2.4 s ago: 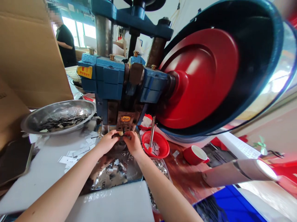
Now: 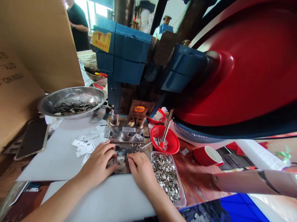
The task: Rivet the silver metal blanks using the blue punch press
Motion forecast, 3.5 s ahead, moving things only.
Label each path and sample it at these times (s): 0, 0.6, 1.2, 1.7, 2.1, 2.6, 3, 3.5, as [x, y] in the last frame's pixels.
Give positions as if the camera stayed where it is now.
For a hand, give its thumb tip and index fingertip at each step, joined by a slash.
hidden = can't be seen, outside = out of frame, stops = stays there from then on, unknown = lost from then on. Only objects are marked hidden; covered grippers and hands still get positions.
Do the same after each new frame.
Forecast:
silver rectangular metal blank: hidden hidden [97, 150] [120, 156] [121, 158] [121, 159] [120, 159] [120, 156]
left hand: [117, 164]/[116, 157] [89, 145]/[88, 143] [99, 146]/[99, 146] [118, 152]/[120, 148] [117, 150]/[120, 151] [117, 155]/[119, 154] [115, 152]/[118, 151] [116, 156]/[117, 146]
right hand: [130, 159]/[126, 158] [130, 160]/[126, 158] [131, 159]/[126, 158] [128, 156]/[124, 149] [127, 155]/[124, 151] [128, 156]/[126, 151] [127, 156]/[125, 153] [127, 161]/[127, 149]

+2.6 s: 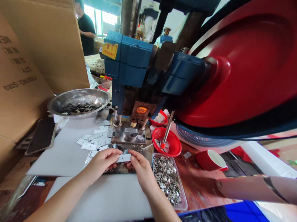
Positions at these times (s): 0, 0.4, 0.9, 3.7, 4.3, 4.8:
left hand: [119, 154]/[121, 154] [117, 151]/[120, 151] [118, 155]/[119, 146] [111, 150]/[114, 146] [116, 162]/[120, 153] [117, 160]/[116, 163]

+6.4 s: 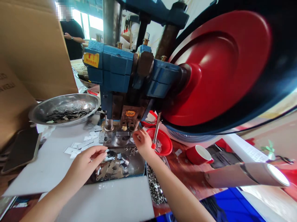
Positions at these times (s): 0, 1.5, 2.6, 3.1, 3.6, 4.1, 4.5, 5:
silver rectangular metal blank: [123, 134] [122, 133] [123, 134] [127, 132] [160, 144] hidden hidden hidden
silver rectangular metal blank: hidden hidden hidden hidden hidden [95, 142] [86, 142] [88, 145]
left hand: [105, 153]/[106, 151] [119, 131]/[120, 131] [96, 139]/[97, 136] [91, 159]/[94, 157] [92, 162]/[92, 161] [93, 144]/[94, 140] [81, 142]/[81, 138] [85, 146]/[86, 144]
right hand: [135, 135]/[132, 136] [123, 138]/[122, 134] [157, 142]/[148, 139] [129, 132]/[129, 134] [165, 146]/[162, 147] [158, 147]/[155, 143] [97, 159]/[101, 157] [107, 157]/[107, 162]

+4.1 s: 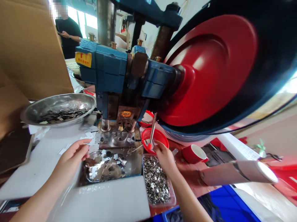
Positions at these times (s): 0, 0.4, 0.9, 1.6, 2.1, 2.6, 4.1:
silver rectangular metal blank: [91, 142] [81, 142] [84, 145] [107, 163] hidden hidden hidden
left hand: [89, 145]/[90, 140] [75, 143]/[76, 139] [80, 147]/[81, 144] [96, 158]/[101, 154] [98, 158]/[101, 155] [71, 145]/[75, 142] [111, 161]/[111, 170]
right hand: [155, 146]/[152, 142] [93, 160]/[97, 158] [103, 158]/[103, 162] [114, 157]/[113, 166] [148, 130]/[146, 132] [147, 125]/[146, 124] [125, 175]/[122, 169]

